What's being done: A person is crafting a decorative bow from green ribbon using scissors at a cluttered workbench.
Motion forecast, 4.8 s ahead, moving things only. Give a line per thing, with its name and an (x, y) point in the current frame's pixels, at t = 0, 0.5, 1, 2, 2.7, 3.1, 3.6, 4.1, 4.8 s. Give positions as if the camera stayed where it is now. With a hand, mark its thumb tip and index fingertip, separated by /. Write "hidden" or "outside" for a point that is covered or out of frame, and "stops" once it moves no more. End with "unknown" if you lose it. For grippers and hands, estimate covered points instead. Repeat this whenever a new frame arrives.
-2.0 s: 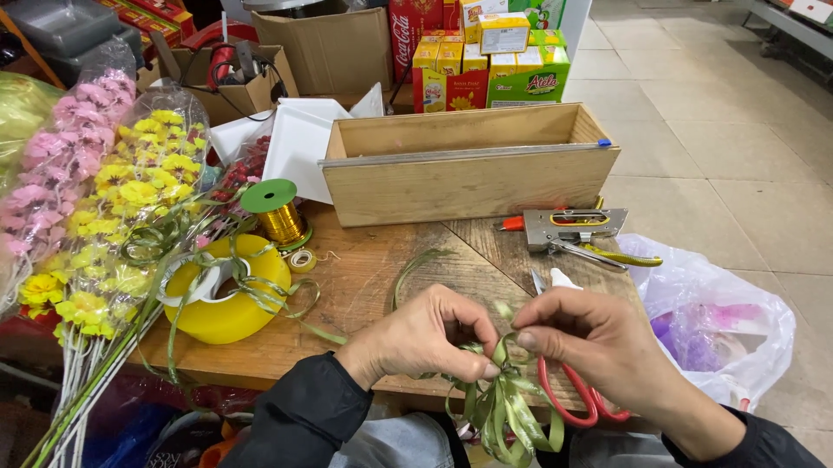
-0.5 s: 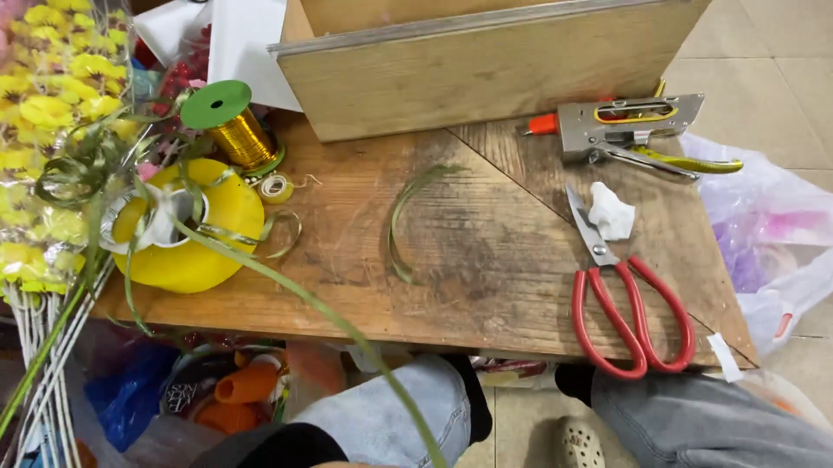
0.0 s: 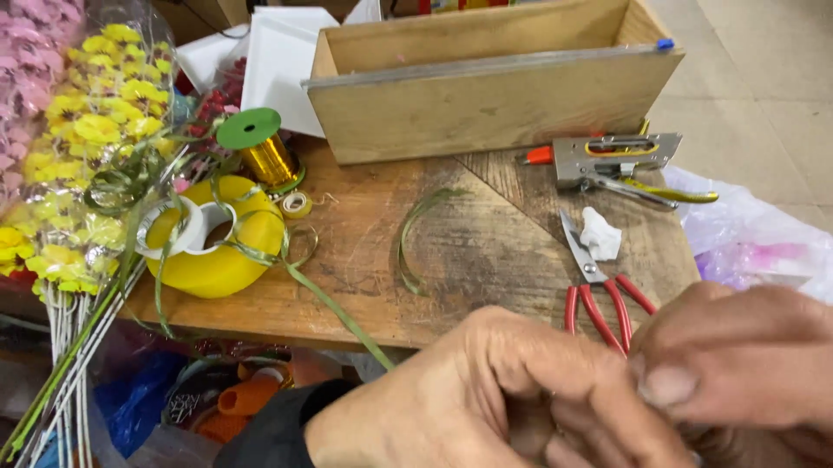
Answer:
green ribbon bow: hidden (547, 443) (617, 413) (568, 329) (567, 371) (591, 354) (551, 276) (552, 250) (569, 251)
right hand: (693, 433)/(657, 368) outside (621, 337)/(598, 322) (666, 263)/(626, 270) (661, 295)/(654, 330) (648, 273)/(615, 300) (699, 219)/(589, 230) (593, 252)/(571, 253) (574, 223)/(572, 219)

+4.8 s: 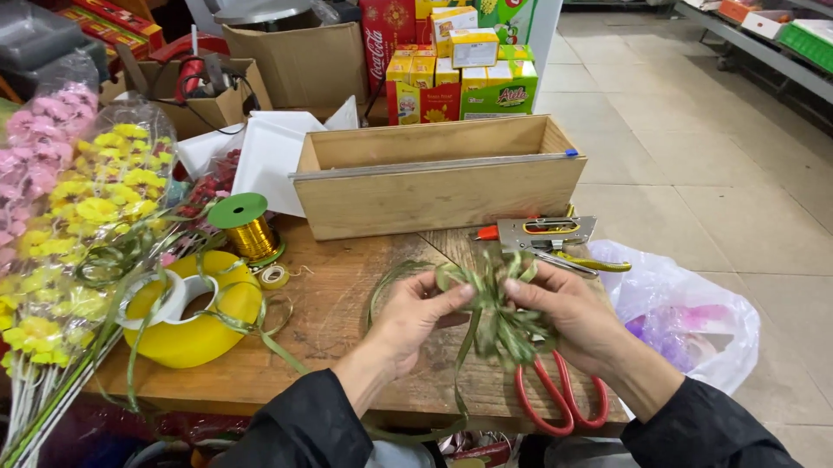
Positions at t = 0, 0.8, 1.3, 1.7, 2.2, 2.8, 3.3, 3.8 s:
green ribbon bow: (501, 309) (489, 307) (513, 303) (497, 262) (462, 325) (457, 310) (447, 319) (457, 321)
red-handled scissors: (554, 380) (554, 380) (554, 380) (554, 380) (544, 363) (554, 374) (532, 380) (535, 376)
long green ribbon strand: (286, 356) (286, 356) (286, 356) (442, 379) (440, 384) (440, 369) (440, 389) (447, 389)
left hand: (474, 288)/(464, 286) (476, 313)/(469, 292) (500, 344)/(508, 309) (457, 329)/(457, 314) (440, 326)/(442, 309) (435, 314)/(432, 277) (444, 314)/(436, 267) (455, 308)/(446, 271)
right hand: (503, 287)/(503, 285) (505, 294)/(505, 287) (526, 284)/(515, 282) (526, 249)/(521, 235) (541, 394)/(550, 342) (546, 361)/(525, 367) (529, 367)/(505, 396) (531, 356)/(495, 382)

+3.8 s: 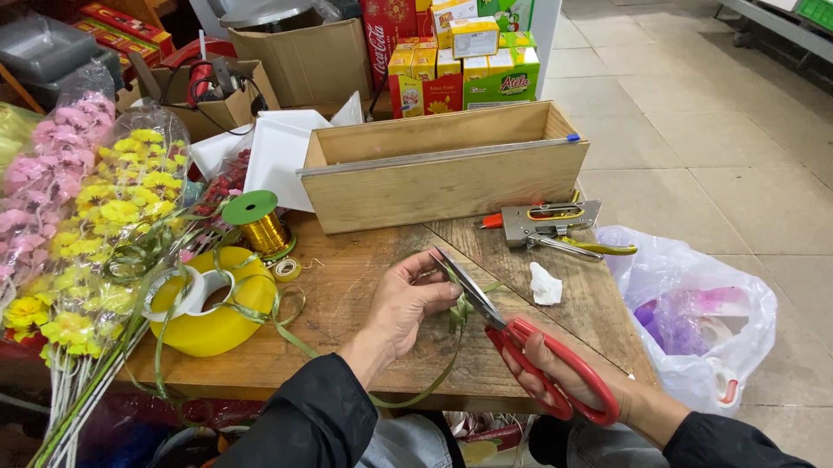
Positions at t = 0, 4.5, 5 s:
red-handled scissors: (527, 344) (559, 348) (559, 348)
long green ribbon strand: (449, 364) (528, 211) (773, 134)
left hand: (458, 291)/(449, 256) (366, 315)/(377, 299) unknown

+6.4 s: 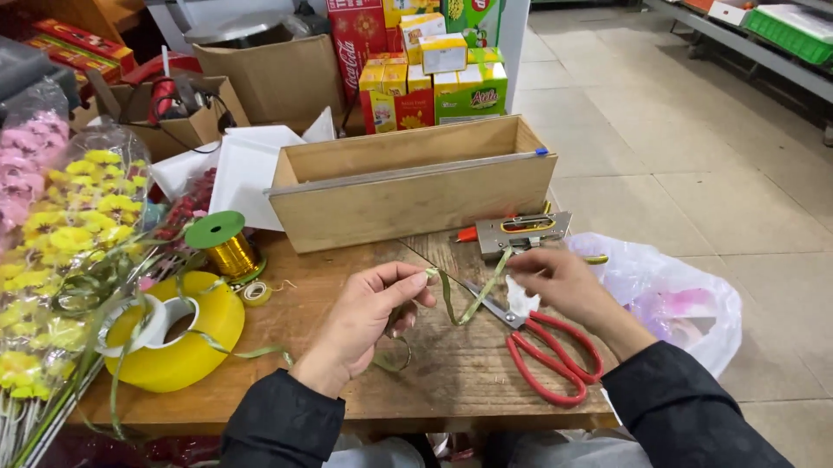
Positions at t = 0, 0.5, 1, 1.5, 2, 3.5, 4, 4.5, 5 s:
long green ribbon strand: (458, 302) (449, 293) (444, 298) (449, 299) (453, 296) (451, 308) (457, 288) (462, 276) (463, 290)
left hand: (423, 277)/(431, 277) (426, 283)/(435, 285) (429, 291)/(438, 291) (437, 300)/(445, 297) (436, 301)/(445, 300) (453, 321)/(460, 313) (443, 308)/(452, 305) (439, 306)/(441, 295) (449, 318)/(450, 301)
right hand: (514, 276)/(505, 260) (460, 334)/(452, 307) (495, 268)/(485, 260) (491, 260)/(490, 256) (492, 260)/(490, 256) (463, 284)/(454, 277) (492, 269)/(484, 262) (491, 259)/(488, 271) (451, 275)/(460, 301)

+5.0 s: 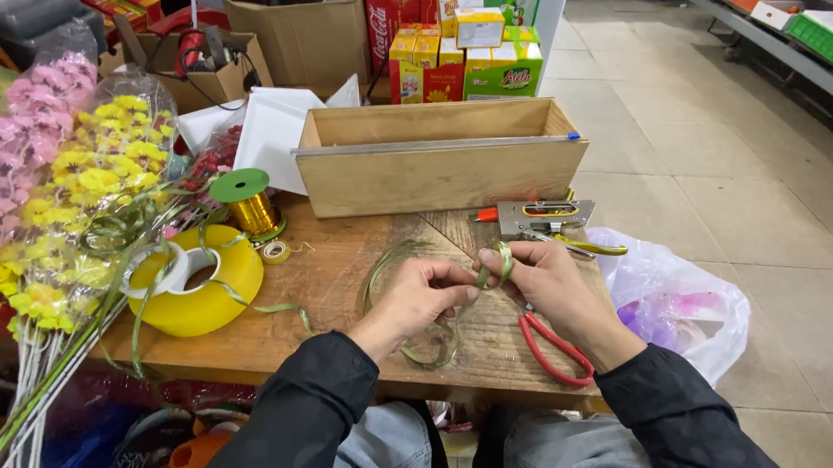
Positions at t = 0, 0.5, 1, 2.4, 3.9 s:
long green ribbon strand: (492, 266) (466, 280) (470, 280) (467, 274) (484, 262)
left hand: (475, 293)/(476, 277) (470, 278)/(468, 274) (473, 285)/(466, 269) (463, 279)/(468, 253) (477, 286)/(473, 237)
right hand: (483, 250)/(489, 277) (476, 271)/(473, 267) (478, 269)/(480, 272) (471, 276)/(472, 280) (488, 255)/(482, 260)

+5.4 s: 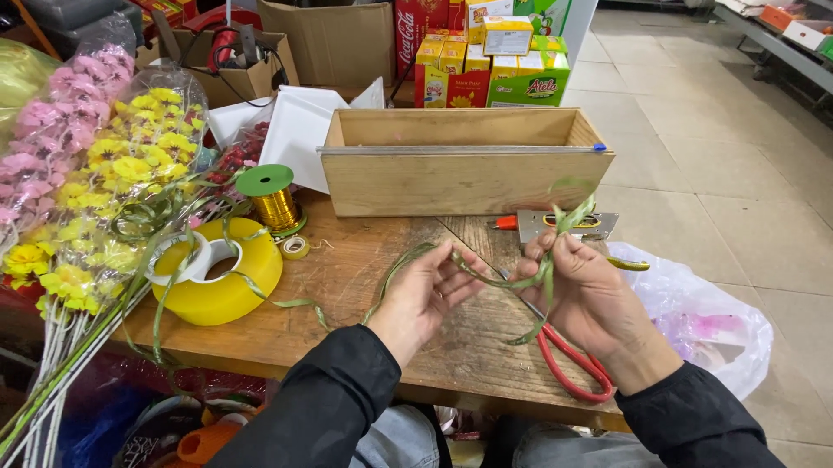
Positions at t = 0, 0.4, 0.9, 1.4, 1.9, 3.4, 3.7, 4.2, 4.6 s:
long green ribbon strand: (547, 254) (520, 260) (517, 258) (512, 265) (510, 267) (550, 263) (528, 270) (517, 272) (517, 271)
left hand: (449, 240)/(462, 251) (472, 253)/(457, 240) (485, 277)/(486, 253) (497, 285)/(497, 248) (496, 288)/(498, 250) (482, 280)/(493, 251) (489, 287)/(498, 249) (495, 289)/(500, 249) (497, 291)/(502, 248)
right hand: (555, 236)/(544, 238) (519, 261)/(509, 260) (512, 265)/(504, 265) (505, 272)/(495, 267) (504, 271)/(496, 264) (537, 278)/(527, 274) (517, 274)/(507, 270) (504, 271)/(495, 273) (504, 272)/(497, 275)

